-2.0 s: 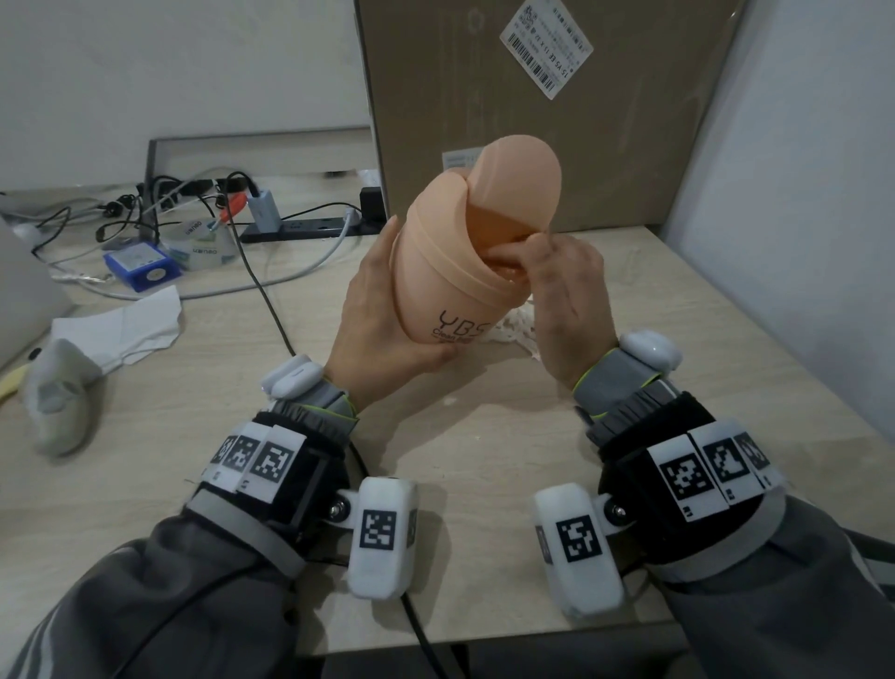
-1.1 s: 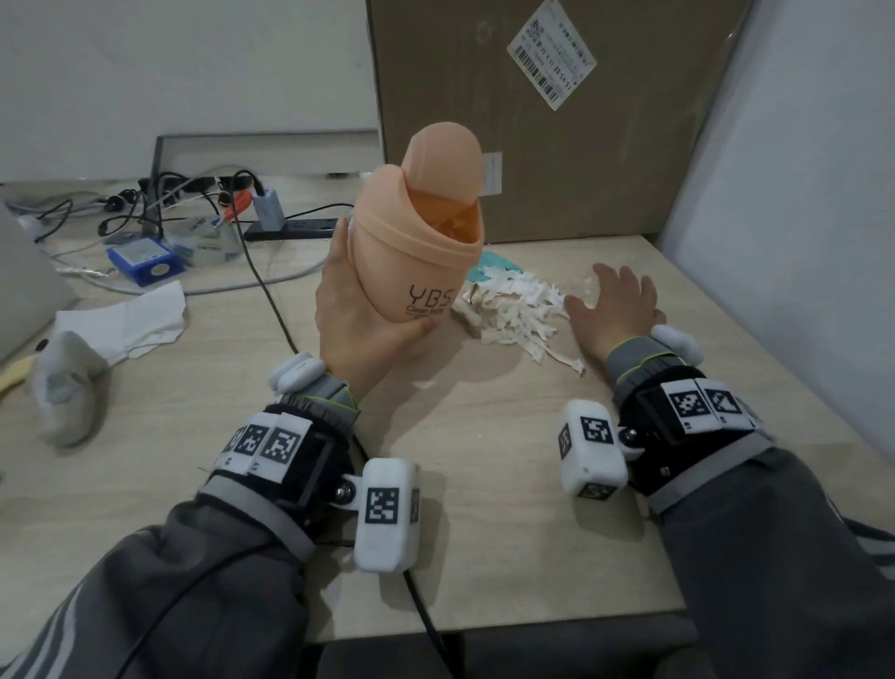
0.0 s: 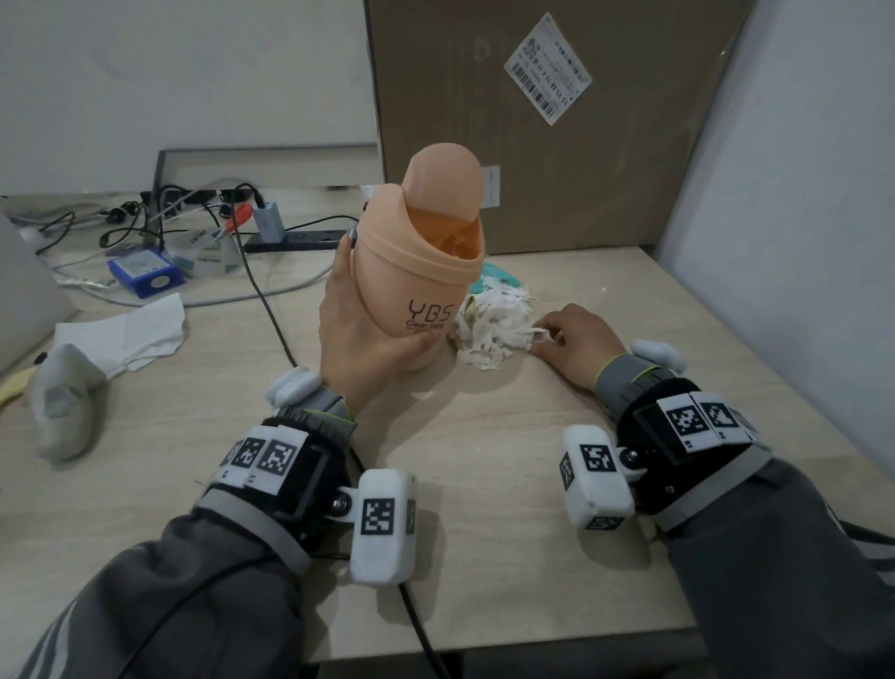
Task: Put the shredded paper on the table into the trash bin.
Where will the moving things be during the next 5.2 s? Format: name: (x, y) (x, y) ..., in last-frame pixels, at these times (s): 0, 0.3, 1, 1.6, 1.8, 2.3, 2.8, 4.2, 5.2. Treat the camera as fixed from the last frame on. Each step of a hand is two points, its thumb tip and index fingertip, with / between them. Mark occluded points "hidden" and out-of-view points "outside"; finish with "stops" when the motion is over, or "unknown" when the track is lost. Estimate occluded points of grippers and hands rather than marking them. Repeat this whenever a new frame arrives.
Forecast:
peach swing-lid trash bin: (420, 262) (420, 262) (423, 263) (454, 270) (461, 273) (466, 276) (472, 276) (418, 262) (459, 269)
clump of white shredded paper: (523, 336) (537, 338) (540, 345) (569, 270) (539, 280) (525, 282) (538, 287) hidden hidden
clump of white shredded paper: hidden hidden hidden hidden hidden hidden hidden (515, 338) (537, 232)
left hand: (446, 324)/(347, 233) (447, 325)/(346, 234) (447, 326)/(349, 235) (459, 344)/(381, 231) (467, 346)/(396, 231) (474, 350)/(405, 233) (475, 353)/(405, 235) (447, 320)/(345, 234) (463, 347)/(388, 233)
right hand: (530, 345)/(536, 331) (556, 339)/(555, 344) (571, 332)/(577, 333) (586, 258)/(590, 246) (548, 259)/(554, 247) (513, 279)/(499, 263) (514, 281)/(513, 260) (502, 375)/(527, 303) (538, 239)/(554, 225)

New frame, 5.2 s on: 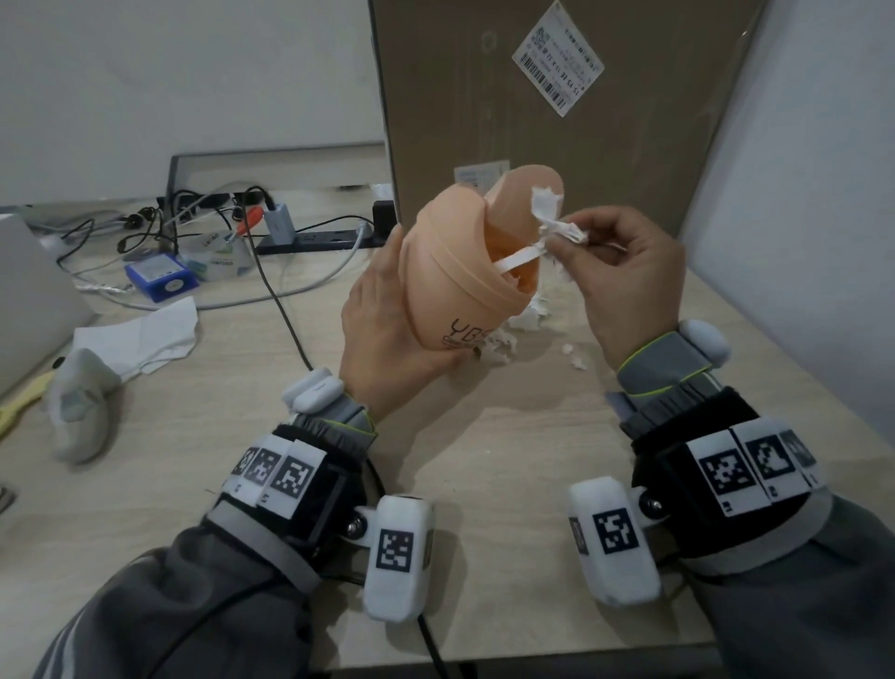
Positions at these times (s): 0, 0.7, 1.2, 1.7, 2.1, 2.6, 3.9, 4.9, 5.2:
peach swing-lid trash bin: (467, 267) (471, 268) (410, 249) (418, 257) (423, 259) (429, 260) (466, 264) (419, 255) (414, 254)
clump of white shredded paper: hidden hidden (506, 308) (494, 317) (532, 330) (554, 312) (507, 266) hidden hidden
left hand: (472, 347)/(394, 232) (488, 343)/(399, 231) (443, 313)/(330, 235) (451, 317)/(338, 237) (454, 319)/(347, 234) (457, 323)/(354, 232) (483, 341)/(390, 230) (448, 320)/(343, 234) (449, 314)/(338, 236)
right hand: (547, 234)/(564, 219) (546, 240)/(501, 258) (504, 302)/(536, 268) (505, 333)/(506, 323) (546, 334)/(558, 308) (565, 304)/(570, 307) (559, 217)/(537, 246) (598, 301)/(588, 334) (512, 321)/(497, 335)

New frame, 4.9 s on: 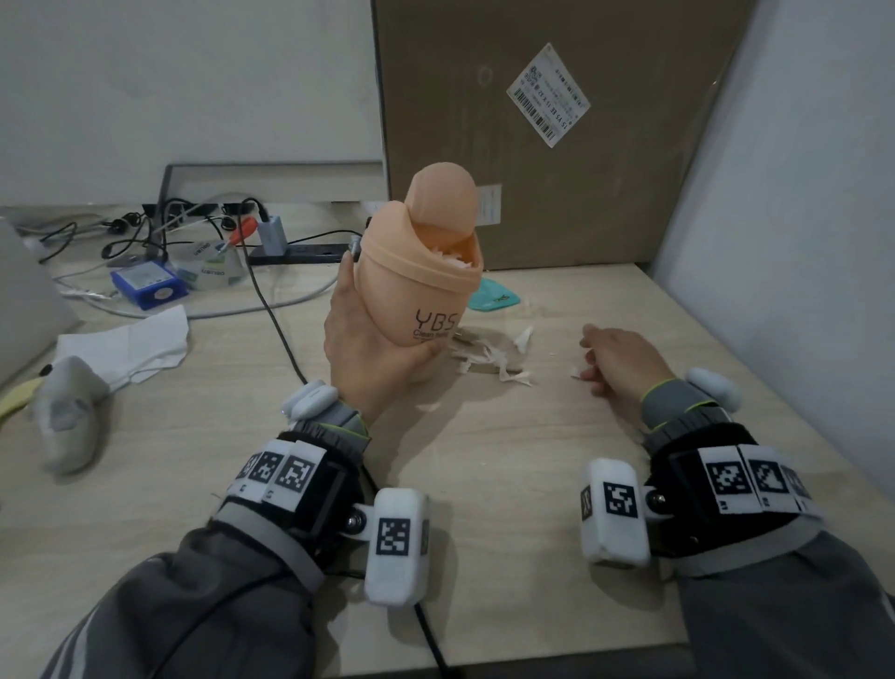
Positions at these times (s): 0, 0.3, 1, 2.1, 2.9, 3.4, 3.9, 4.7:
peach swing-lid trash bin: (420, 273) (415, 272) (402, 268) (451, 278) (452, 280) (444, 276) (466, 286) (415, 269)
clump of white and tan paper scraps: (489, 358) (479, 355) (463, 339) (532, 267) (518, 279) (505, 273) hidden hidden
left hand: (447, 336)/(346, 251) (448, 330)/(340, 252) (436, 325)/(327, 253) (464, 355)/(383, 245) (465, 355)/(383, 248) (463, 350)/(375, 249) (471, 360)/(403, 246) (444, 329)/(338, 249)
right hand: (584, 321)/(575, 351) (505, 337)/(489, 350) (448, 358)/(454, 327) (504, 272)/(512, 270) (548, 242)/(522, 259) (495, 287)/(510, 280) (497, 280)/(486, 294) (520, 320)/(526, 305)

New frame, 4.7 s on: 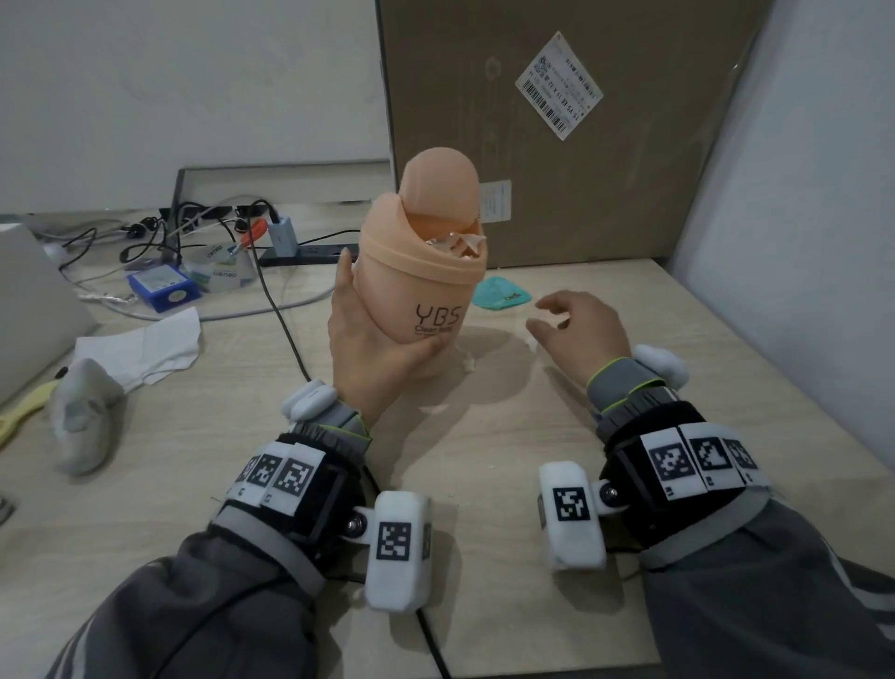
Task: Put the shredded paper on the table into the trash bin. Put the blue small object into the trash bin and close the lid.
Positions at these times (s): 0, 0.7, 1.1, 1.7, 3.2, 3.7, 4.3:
peach swing-lid trash bin: (421, 267) (410, 268) (409, 268) (400, 266) (418, 277) (418, 273) (403, 264)
small flat teal-blue object: (499, 293) (499, 293) (499, 293) (490, 291) (418, 221) (425, 233) (430, 220)
left hand: (451, 328)/(344, 248) (441, 323)/(332, 251) (442, 323)/(332, 254) (431, 321)/(328, 254) (442, 335)/(355, 251) (442, 334)/(350, 250) (432, 322)/(329, 250)
right hand: (530, 318)/(537, 303) (468, 360)/(464, 321) (474, 360)/(459, 354) (496, 303)/(503, 280) (418, 244)/(409, 241) (431, 244)/(462, 269) (530, 271)/(527, 283)

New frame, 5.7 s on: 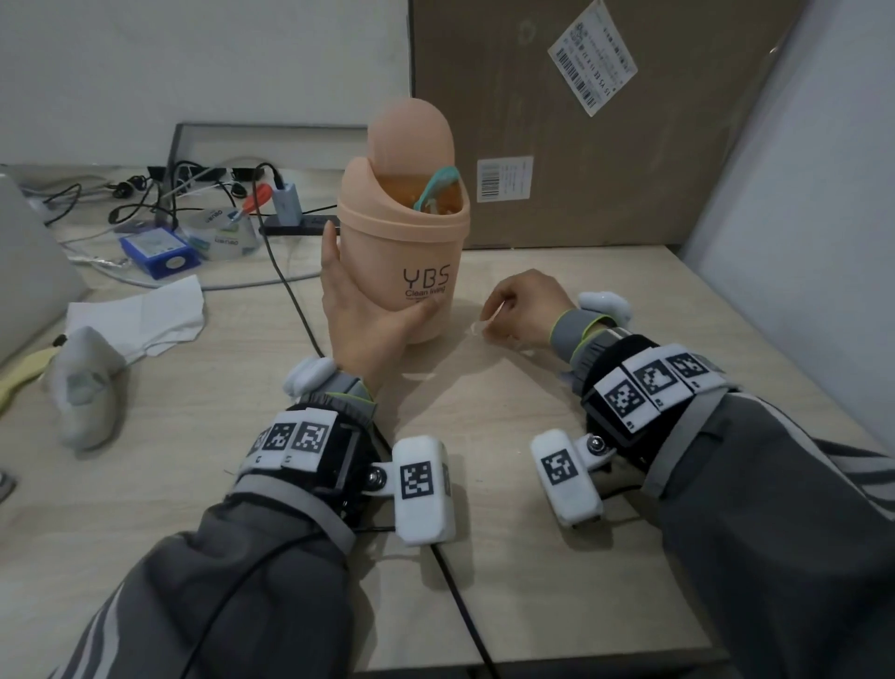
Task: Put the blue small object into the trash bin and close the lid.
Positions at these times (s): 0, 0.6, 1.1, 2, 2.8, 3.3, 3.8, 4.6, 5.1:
peach swing-lid trash bin: (403, 234) (406, 235) (407, 235) (439, 253) (457, 258) (456, 263) (455, 268) (461, 273) (537, 212)
small flat teal-blue object: (436, 185) (439, 188) (440, 187) (459, 207) hidden hidden hidden hidden hidden
left hand: (439, 293)/(329, 221) (441, 295)/(330, 225) (441, 295)/(330, 226) (467, 315)/(369, 225) (472, 326)/(387, 225) unknown
right hand: (487, 332)/(485, 321) (476, 330)/(473, 328) (467, 331)/(470, 328) (479, 178)/(480, 191) (414, 268)/(468, 277) unknown

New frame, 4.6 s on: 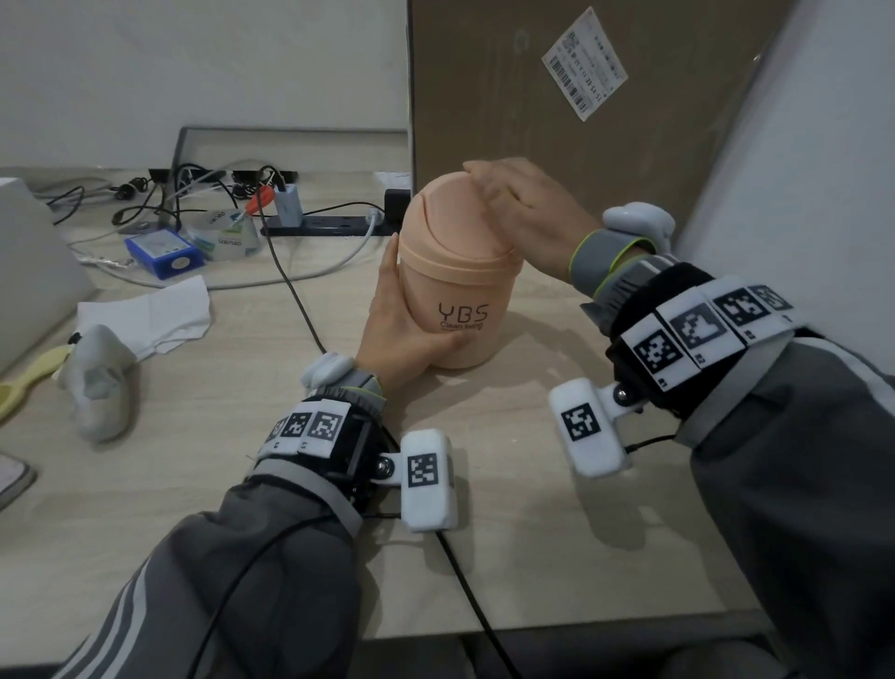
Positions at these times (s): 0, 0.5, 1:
peach swing-lid trash bin: (459, 272) (530, 214) (648, 211)
left hand: (473, 331)/(397, 234) (545, 276)/(461, 165) (654, 262)/(580, 173)
right hand: (481, 170)/(467, 165) (571, 98)/(558, 94) (681, 113)/(671, 133)

